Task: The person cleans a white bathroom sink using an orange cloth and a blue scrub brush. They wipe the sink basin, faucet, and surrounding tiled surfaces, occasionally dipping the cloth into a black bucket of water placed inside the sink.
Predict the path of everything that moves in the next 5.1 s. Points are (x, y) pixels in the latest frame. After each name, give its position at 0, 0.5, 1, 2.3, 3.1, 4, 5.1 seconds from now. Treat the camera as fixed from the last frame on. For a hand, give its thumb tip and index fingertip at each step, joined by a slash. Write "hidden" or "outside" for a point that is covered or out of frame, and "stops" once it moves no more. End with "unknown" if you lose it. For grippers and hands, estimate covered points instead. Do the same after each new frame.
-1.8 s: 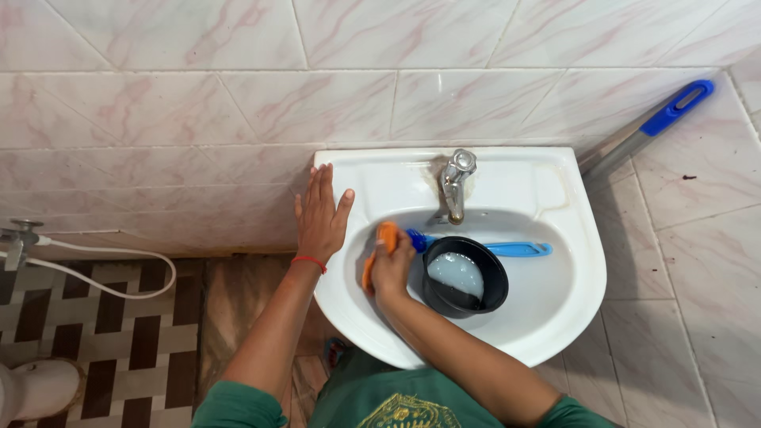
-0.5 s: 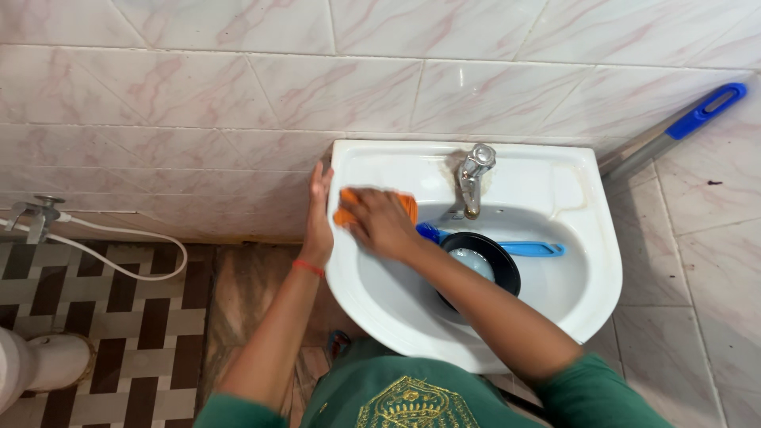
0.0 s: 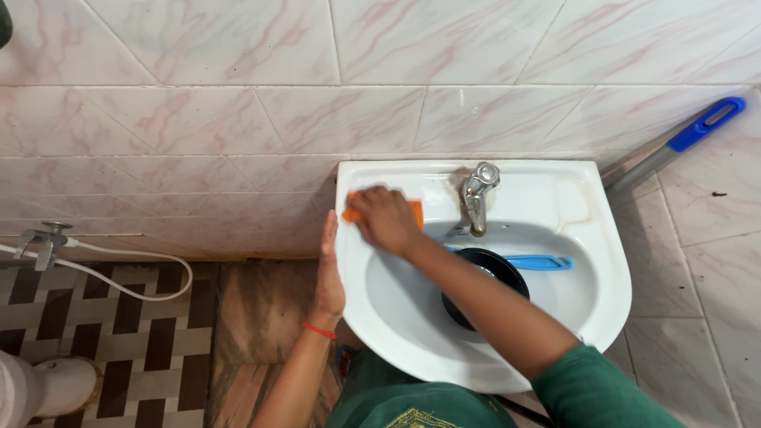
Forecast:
orange cloth: (383, 212) (399, 291) (420, 288) (428, 268) (426, 273) (424, 232) (411, 205)
left hand: (323, 245)/(331, 211) (390, 249)/(378, 217) (418, 287)/(407, 259) (417, 255)/(429, 257) (392, 250)/(415, 256) (399, 237)/(411, 228) (374, 225)/(355, 205)
right hand: (359, 217)/(352, 198) (392, 251)/(378, 247) (422, 289)/(424, 249) (431, 271)/(427, 254) (445, 250)/(440, 255) (427, 275)/(428, 243) (421, 237)/(413, 213)

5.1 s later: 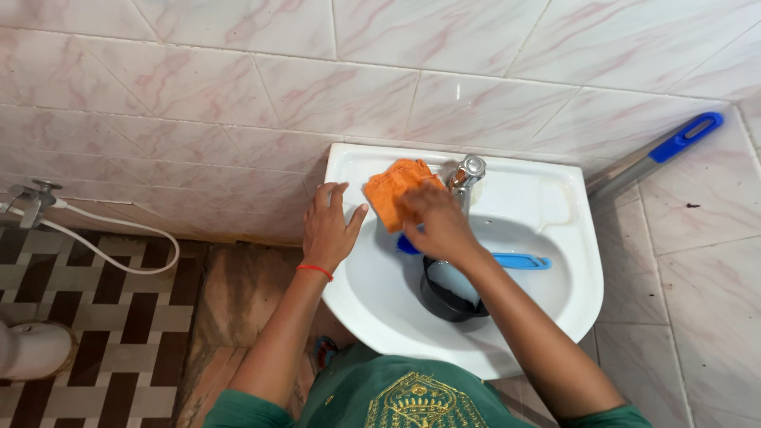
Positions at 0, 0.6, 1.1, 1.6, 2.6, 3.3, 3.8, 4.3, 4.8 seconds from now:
orange cloth: (400, 191) (395, 185) (415, 182) (354, 176) (413, 183) (345, 167) (341, 306) (357, 238) (370, 224)
left hand: (362, 208)/(345, 187) (376, 210)/(343, 175) (377, 215)/(342, 177) (344, 203)/(318, 170) (357, 206)/(335, 176) (284, 188)/(290, 176) (277, 197)/(298, 184) (308, 208)/(309, 190) (334, 224)/(310, 198)
right hand: (407, 223)/(401, 199) (373, 199)/(378, 173) (390, 179)/(417, 157) (333, 191)/(337, 156) (400, 193)/(404, 168) (330, 185)/(325, 155) (349, 329)/(317, 307) (338, 259)/(324, 230) (355, 243)/(342, 220)

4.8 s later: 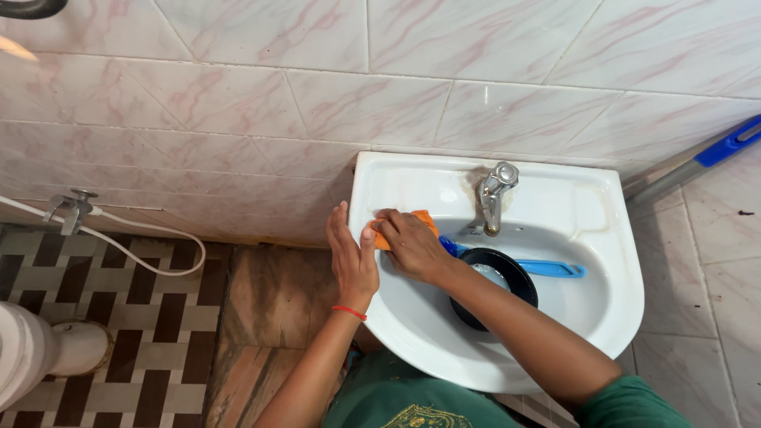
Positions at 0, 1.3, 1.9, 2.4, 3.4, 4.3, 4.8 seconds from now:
orange cloth: (402, 229) (395, 184) (382, 292) (383, 297) (422, 337) (592, 338) (467, 349)
left hand: (368, 231)/(342, 204) (368, 215)/(339, 186) (312, 205)/(338, 187) (325, 221)/(341, 198) (349, 239)/(360, 218) (387, 269)/(371, 227) (391, 270)/(368, 228)
right hand: (387, 248)/(374, 225) (372, 194)/(372, 172) (373, 326)/(360, 293) (374, 335)/(358, 300) (426, 366)/(396, 345) (546, 363)/(548, 344) (428, 384)/(437, 348)

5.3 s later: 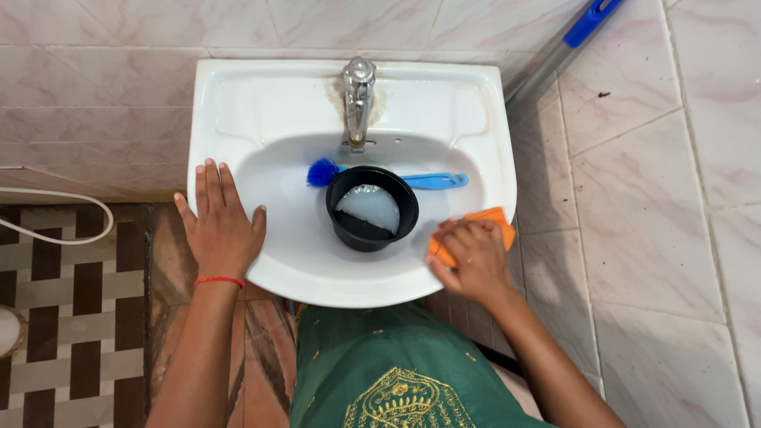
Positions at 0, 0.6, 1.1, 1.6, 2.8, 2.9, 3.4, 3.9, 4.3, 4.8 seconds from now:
orange cloth: (474, 234) (493, 134) (419, 112) (432, 101) (465, 102) (441, 106) (447, 103) (438, 102) (426, 100) (433, 101)
left hand: (262, 207)/(219, 166) (275, 175)/(236, 141) (290, 132)/(265, 99) (292, 124)/(271, 94) (291, 117)/(283, 92) stops
right hand: (430, 257)/(436, 235) (442, 123)/(459, 104) (378, 131)/(385, 101) (409, 118)/(419, 91) (430, 124)/(445, 93) (408, 124)/(424, 92) (419, 118)/(433, 92) (418, 118)/(425, 92) (409, 116)/(411, 92) (417, 120)/(419, 96)

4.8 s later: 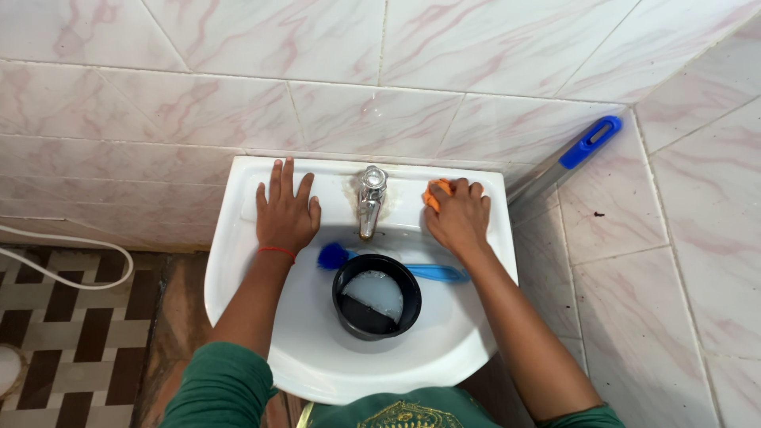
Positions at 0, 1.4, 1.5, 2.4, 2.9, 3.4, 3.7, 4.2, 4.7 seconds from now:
orange cloth: (446, 194) (458, 195) (444, 191) (453, 193) (447, 191) (440, 191) (429, 191) (431, 190) (445, 192)
right hand: (429, 210)/(433, 188) (441, 209)/(443, 186) (425, 208)/(428, 186) (436, 207)/(441, 187) (428, 205)/(431, 185) (419, 207)/(423, 185) (413, 207)/(414, 187) (414, 208)/(416, 186) (429, 207)/(433, 188)

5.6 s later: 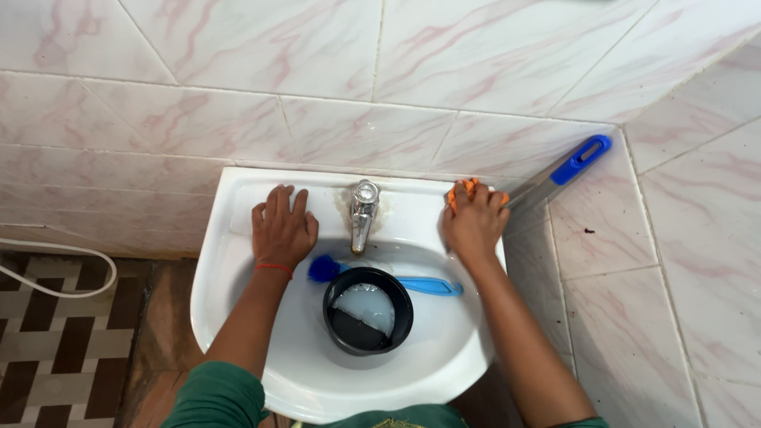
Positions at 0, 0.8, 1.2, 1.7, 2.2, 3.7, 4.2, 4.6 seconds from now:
orange cloth: (473, 197) (410, 195) (478, 206) (471, 237) (477, 240) (478, 218) (481, 213) (426, 199)
right hand: (450, 209)/(460, 184) (388, 205)/(389, 182) (451, 220)/(457, 200) (443, 243)/(451, 223) (447, 245)/(451, 224) (451, 228)/(455, 205) (451, 219)/(458, 198) (404, 215)/(400, 192)

